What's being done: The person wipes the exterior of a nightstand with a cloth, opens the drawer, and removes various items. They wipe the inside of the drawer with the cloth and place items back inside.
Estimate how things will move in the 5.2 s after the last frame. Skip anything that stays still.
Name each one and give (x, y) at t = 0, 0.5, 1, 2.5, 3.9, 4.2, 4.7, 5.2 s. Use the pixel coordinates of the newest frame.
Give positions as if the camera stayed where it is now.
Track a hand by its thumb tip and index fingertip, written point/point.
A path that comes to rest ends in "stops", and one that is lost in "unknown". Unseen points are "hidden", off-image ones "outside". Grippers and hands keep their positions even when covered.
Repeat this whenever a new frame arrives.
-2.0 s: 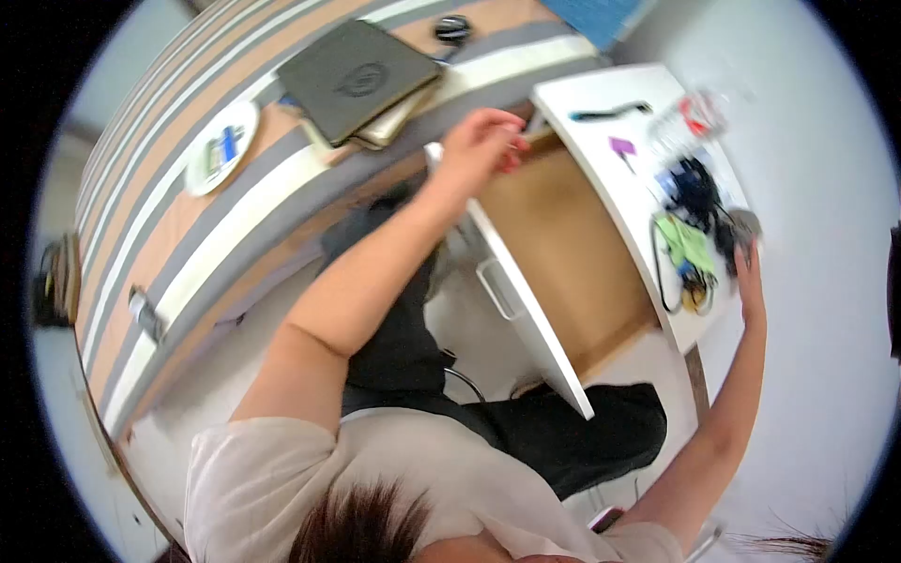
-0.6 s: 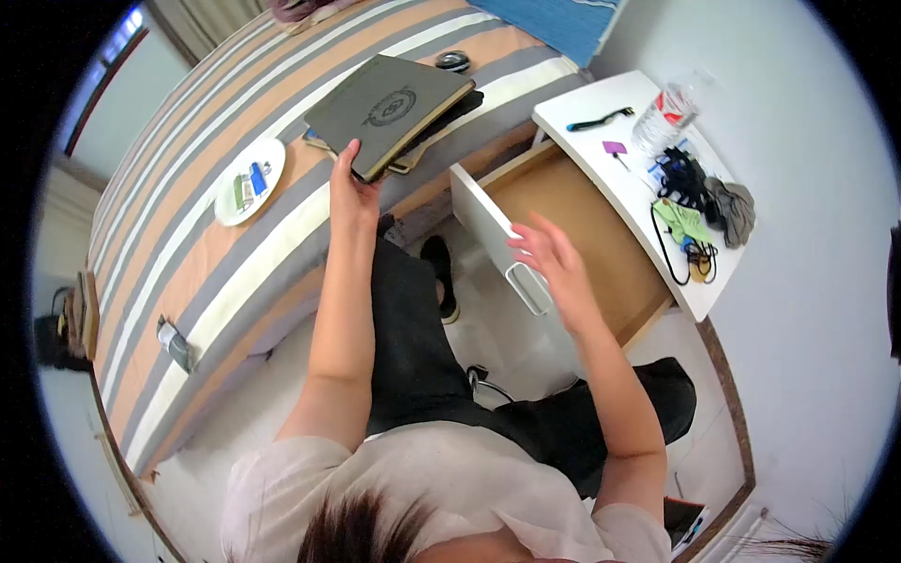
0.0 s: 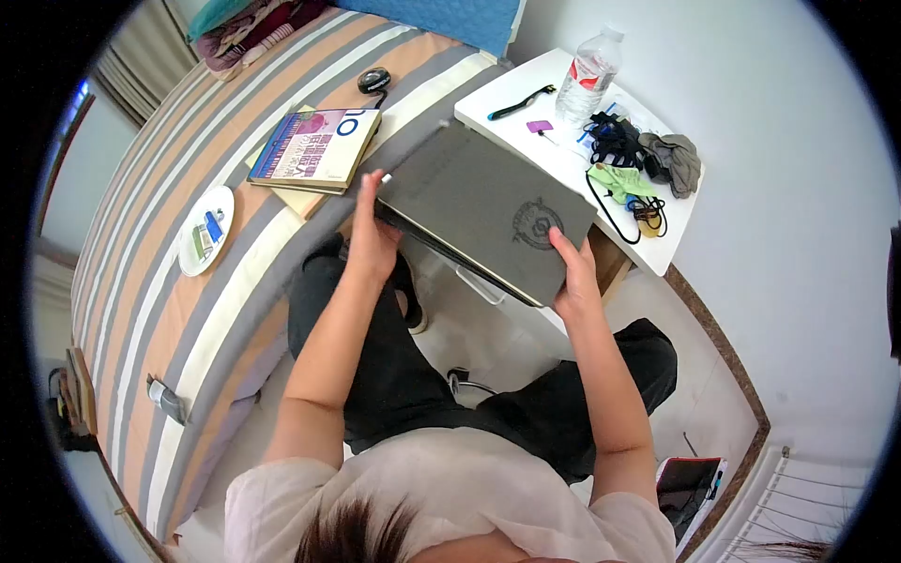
dark gray notebook with emblem: (483, 211) (505, 229) (527, 216) (523, 202) (436, 173) stops
white, purple and blue book: (315, 146) (315, 146) (315, 146) (315, 146) (317, 136) (372, 167) (517, 198) (515, 194)
left hand: (366, 175)/(388, 172) (442, 201)/(440, 177) (477, 184)/(480, 165) (494, 202)/(502, 188) (256, 176)/(274, 177) (278, 155)/(288, 148) (469, 180)/(469, 162) (474, 207)/(457, 217)
right hand: (554, 227)/(557, 213) (561, 244)/(555, 244) (572, 229)/(567, 230) (562, 213)/(580, 215) (322, 150)/(343, 137) (417, 198)/(425, 192) (559, 238)/(561, 235) (550, 248)/(582, 218)

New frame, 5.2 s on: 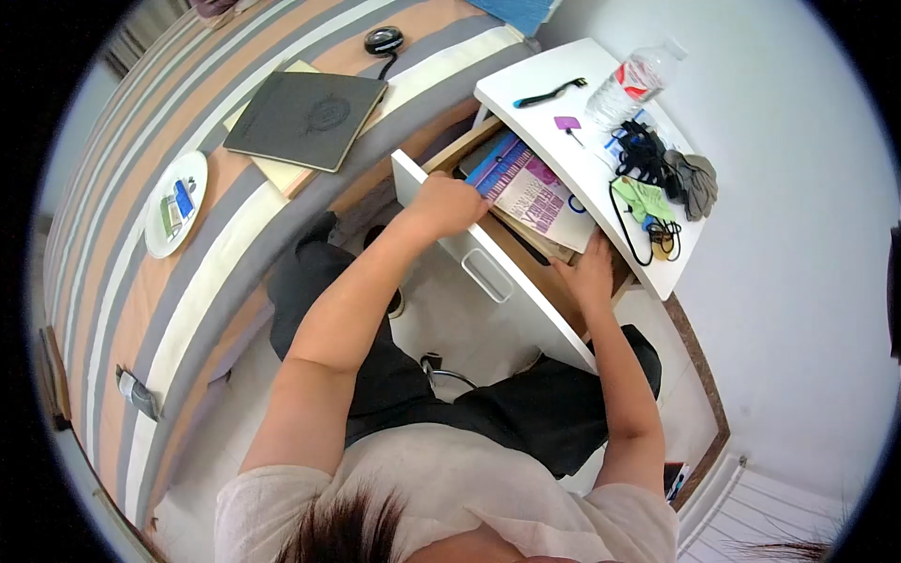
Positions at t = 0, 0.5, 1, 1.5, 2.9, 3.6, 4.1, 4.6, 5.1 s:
white, purple and blue book: (532, 194) (516, 186) (512, 179) (506, 177) hidden hidden hidden hidden hidden
dark gray notebook with emblem: (306, 118) (306, 118) (306, 118) (294, 117) (515, 201) (519, 192) (525, 179) (532, 190) (532, 190)
yellow book with colorful feathers: (286, 173) (286, 173) (286, 173) (286, 173) (286, 173) (286, 173) (286, 173) (294, 117) (408, 78)
left hand: (488, 205)/(465, 211) (506, 249)/(481, 246) (504, 259)/(478, 255) (346, 158)/(339, 106) (503, 272)/(534, 255) (519, 265)/(493, 247) (392, 151)/(379, 119) (313, 167)/(309, 133) (377, 152)/(375, 112)
right hand: (558, 255)/(596, 229) (518, 247)/(510, 209) (500, 218)/(497, 184) (503, 218)/(508, 191) (570, 234)/(555, 222) (554, 230)/(585, 210) (513, 204)/(513, 171) (520, 220)/(541, 178) (504, 203)/(510, 175)

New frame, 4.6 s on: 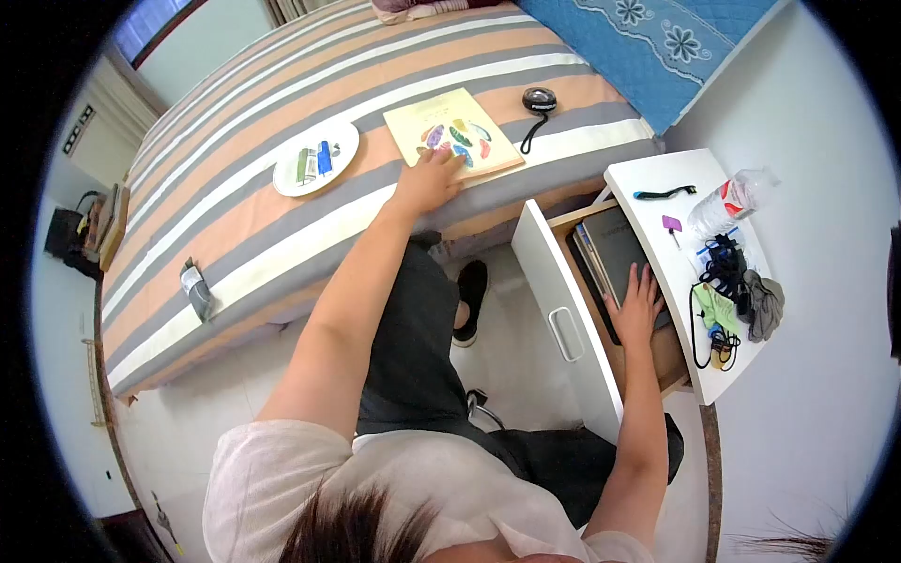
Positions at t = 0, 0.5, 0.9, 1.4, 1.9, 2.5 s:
yellow book with colorful feathers: (452, 137) (565, 146) (624, 312) (622, 318) (632, 292) (636, 284)
left hand: (456, 185)/(462, 156) (526, 194)/(533, 163) (566, 388)/(607, 366) (593, 314)/(626, 308) (592, 288)/(624, 282) (612, 271)/(627, 270)
right hand: (609, 297)/(637, 266) (609, 270)/(617, 252) (641, 351)/(641, 329) (658, 352)/(650, 335) (662, 322)/(669, 318) (665, 323)/(666, 322)

